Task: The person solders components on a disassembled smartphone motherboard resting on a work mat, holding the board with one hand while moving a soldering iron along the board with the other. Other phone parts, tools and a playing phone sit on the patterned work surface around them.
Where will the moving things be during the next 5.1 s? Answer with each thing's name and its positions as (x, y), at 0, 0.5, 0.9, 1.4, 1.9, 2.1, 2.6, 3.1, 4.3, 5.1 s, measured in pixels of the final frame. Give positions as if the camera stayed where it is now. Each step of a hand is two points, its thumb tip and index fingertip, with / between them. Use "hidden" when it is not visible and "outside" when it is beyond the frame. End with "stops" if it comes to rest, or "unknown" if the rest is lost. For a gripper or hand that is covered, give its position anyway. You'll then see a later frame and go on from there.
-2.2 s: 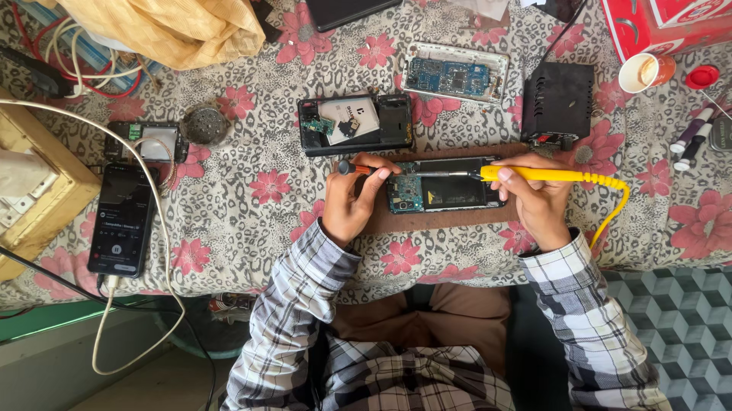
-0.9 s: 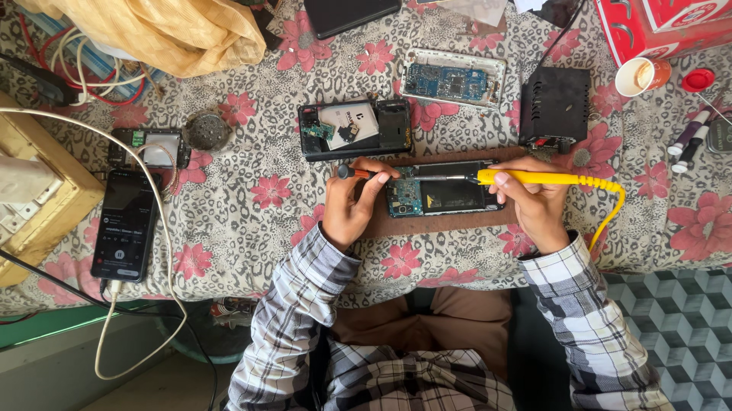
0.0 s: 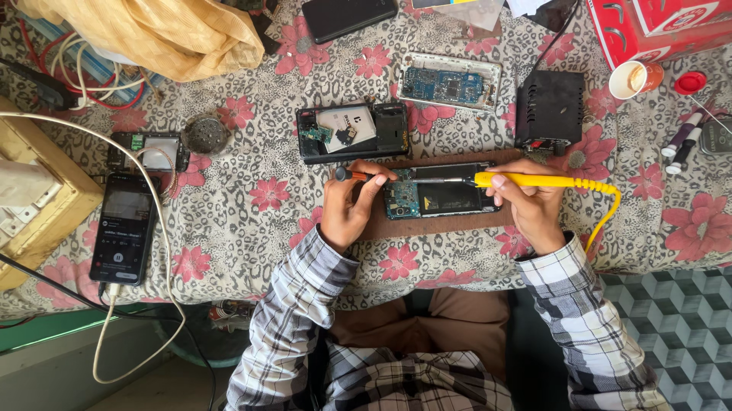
right hand: (498, 178)/(494, 171) (499, 178)/(495, 171) (497, 178)/(494, 171) (497, 179)/(493, 171) (492, 181)/(488, 173) (494, 179)/(490, 170) (485, 186)/(486, 171) (486, 187)/(489, 169) (491, 179)/(490, 169) (489, 180)/(489, 167)

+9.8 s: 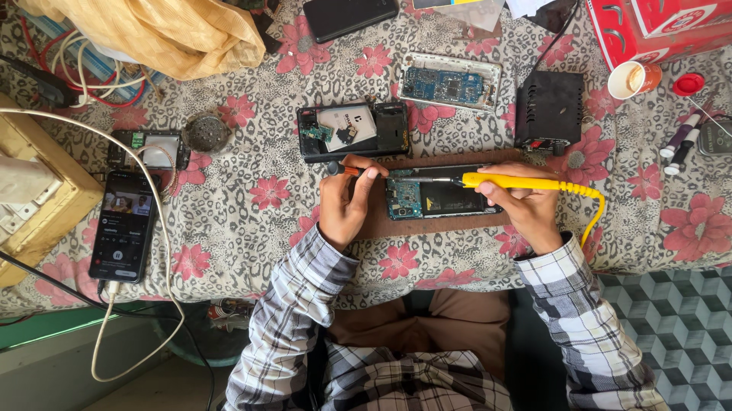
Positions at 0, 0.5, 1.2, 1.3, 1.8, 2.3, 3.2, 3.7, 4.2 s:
right hand: (485, 184)/(484, 170) (481, 186)/(480, 170) (487, 182)/(486, 170) (487, 182)/(486, 170) (485, 184)/(484, 171) (487, 182)/(484, 171) (499, 179)/(500, 171) stops

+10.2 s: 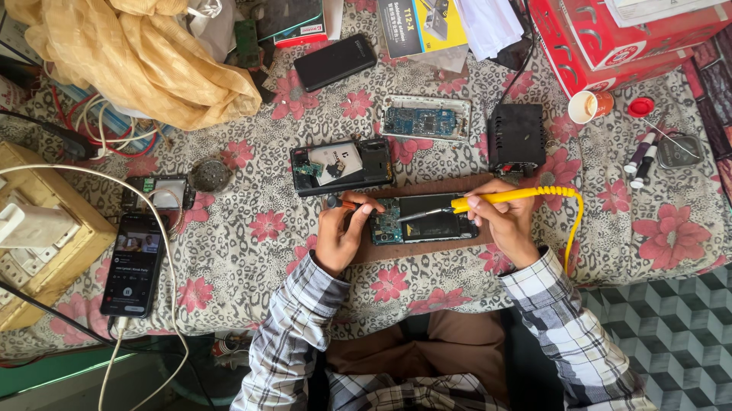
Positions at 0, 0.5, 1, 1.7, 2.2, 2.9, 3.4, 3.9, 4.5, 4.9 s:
right hand: (472, 198)/(469, 197) (472, 200)/(468, 198) (471, 202)/(467, 196) (467, 204)/(466, 196) (461, 209)/(466, 196) (467, 203)/(463, 195) stops

